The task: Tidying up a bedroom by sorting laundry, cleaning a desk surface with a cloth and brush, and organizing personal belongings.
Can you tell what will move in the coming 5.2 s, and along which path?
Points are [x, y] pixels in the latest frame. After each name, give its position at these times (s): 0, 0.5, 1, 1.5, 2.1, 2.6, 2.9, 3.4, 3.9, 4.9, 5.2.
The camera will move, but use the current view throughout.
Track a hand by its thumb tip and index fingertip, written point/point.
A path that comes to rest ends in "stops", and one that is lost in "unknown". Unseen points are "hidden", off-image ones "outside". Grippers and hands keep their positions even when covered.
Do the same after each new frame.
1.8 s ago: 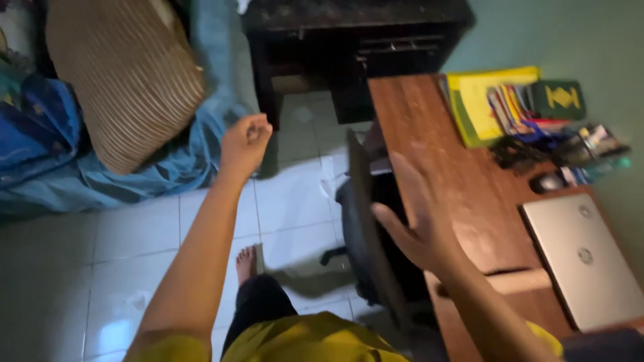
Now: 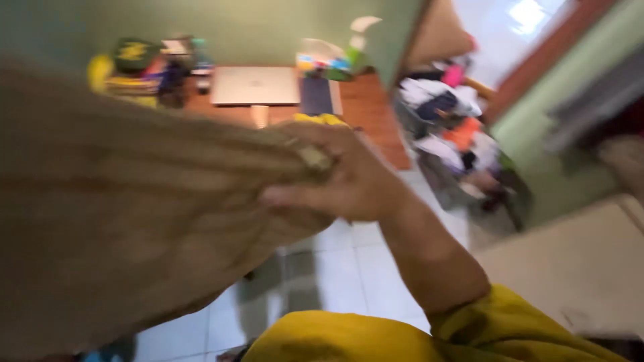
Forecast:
brown striped cushion: [136, 211] [442, 206] [514, 156] [482, 120] outside [423, 31] stops
right hand: [272, 201]/[258, 150] [611, 258]/[600, 256] [640, 174]/[636, 182] [571, 135]/[573, 151] outside [448, 66]/[438, 69] [440, 81]/[426, 69] [427, 219]/[406, 216] [214, 301]/[166, 273] outside outside

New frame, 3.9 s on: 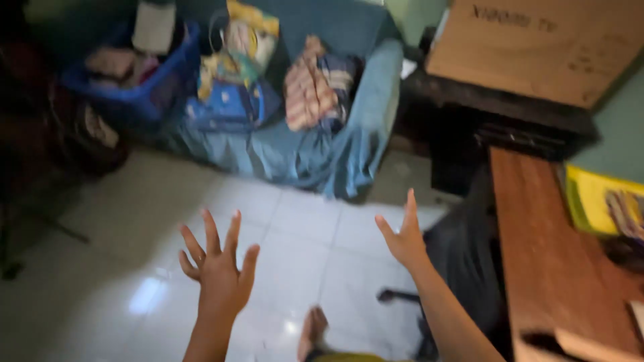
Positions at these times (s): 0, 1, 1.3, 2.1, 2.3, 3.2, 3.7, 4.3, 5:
bundle of red-striped and blue checked cloths: [320, 88] [315, 71] [315, 66] [349, 89] [353, 94] [209, 333] outside outside hidden
yellow patterned child's helmet: hidden [358, 63] [358, 63] [347, 67] [341, 69] [346, 265] outside outside outside
left hand: [256, 243]/[236, 212] [260, 44]/[258, 26] [268, 24]/[265, 6] [340, 92]/[345, 80] [337, 93]/[342, 86] [338, 270]/[356, 280] outside outside outside
right hand: [376, 213]/[407, 186] [311, 101]/[336, 91] [317, 93]/[320, 90] [358, 91]/[372, 96] [357, 98]/[368, 106] [187, 311]/[198, 345] outside outside unknown

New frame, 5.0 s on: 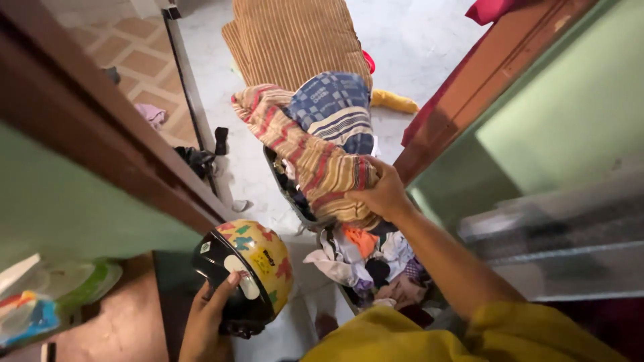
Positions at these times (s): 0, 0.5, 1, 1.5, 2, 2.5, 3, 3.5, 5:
bundle of red-striped and blue checked cloths: [314, 139] [360, 182] outside [414, 49] hidden hidden hidden hidden hidden
yellow patterned child's helmet: [245, 274] [247, 158] [307, 52] [427, 115] outside outside hidden hidden outside
left hand: [231, 277]/[237, 265] [239, 157]/[244, 154] [298, 57]/[304, 57] [395, 123]/[405, 127] [507, 343]/[531, 353] outside outside unknown
right hand: [349, 192]/[352, 162] [382, 122]/[383, 111] outside [483, 162]/[448, 157] outside outside unknown

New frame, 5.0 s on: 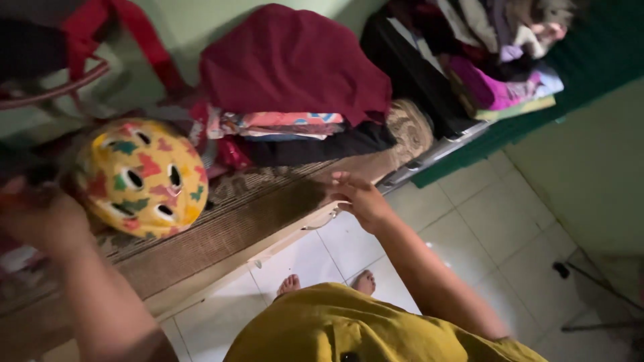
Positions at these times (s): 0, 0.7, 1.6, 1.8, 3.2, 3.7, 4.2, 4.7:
stack of folded clothes with maroon top: [297, 82] [292, 79] [334, 90] [328, 100] [334, 105] [333, 106] [336, 104] [345, 101]
black phone-sized wallet: hidden hidden [229, 114] [229, 114] [236, 64] [234, 108] [227, 117] [235, 207]
bunch of keys with colorful keychain: hidden hidden [231, 67] [231, 67] hidden [243, 64] [216, 65] [187, 155]
left hand: [62, 188]/[45, 181] [242, 70]/[238, 99] [259, 116]/[256, 124] [234, 108]/[248, 129] [201, 41]/[208, 68] [244, 69]/[223, 66] [223, 77]/[217, 80] [210, 174]/[176, 179]
right hand: [337, 185]/[333, 178] [354, 89]/[329, 115] [420, 79]/[396, 82] [387, 83]/[384, 86] [376, 92]/[365, 99] [374, 93]/[362, 103] [379, 88]/[365, 96] [388, 86]/[386, 47]

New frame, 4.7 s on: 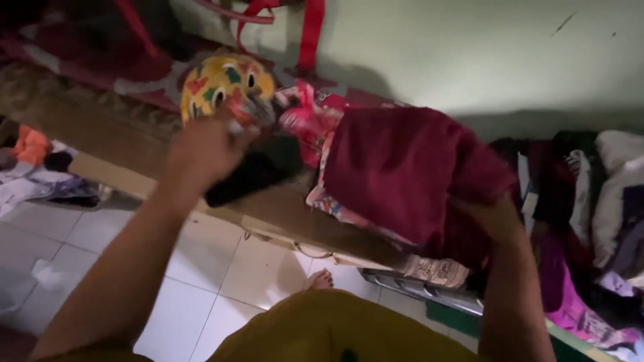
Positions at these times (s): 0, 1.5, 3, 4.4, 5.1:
black phone-sized wallet: [252, 175] outside outside outside hidden
bunch of keys with colorful keychain: [252, 111] outside outside stops
left hand: [255, 137]/[234, 120] outside outside outside outside

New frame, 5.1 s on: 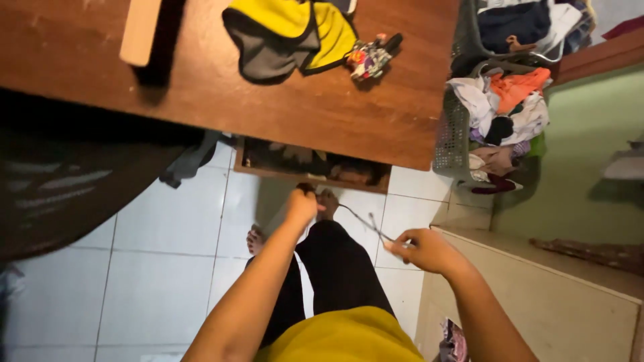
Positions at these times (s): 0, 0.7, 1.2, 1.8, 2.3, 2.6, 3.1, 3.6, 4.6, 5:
wooden desk drawer: [313, 167] [319, 232] outside hidden hidden hidden hidden hidden hidden hidden
gray charging cable: [368, 223] [411, 166] [260, 66] hidden hidden hidden hidden hidden outside outside
left hand: [313, 190]/[315, 192] [357, 191]/[366, 213] unknown
right hand: [388, 249]/[396, 245] [465, 151]/[454, 143] outside unknown

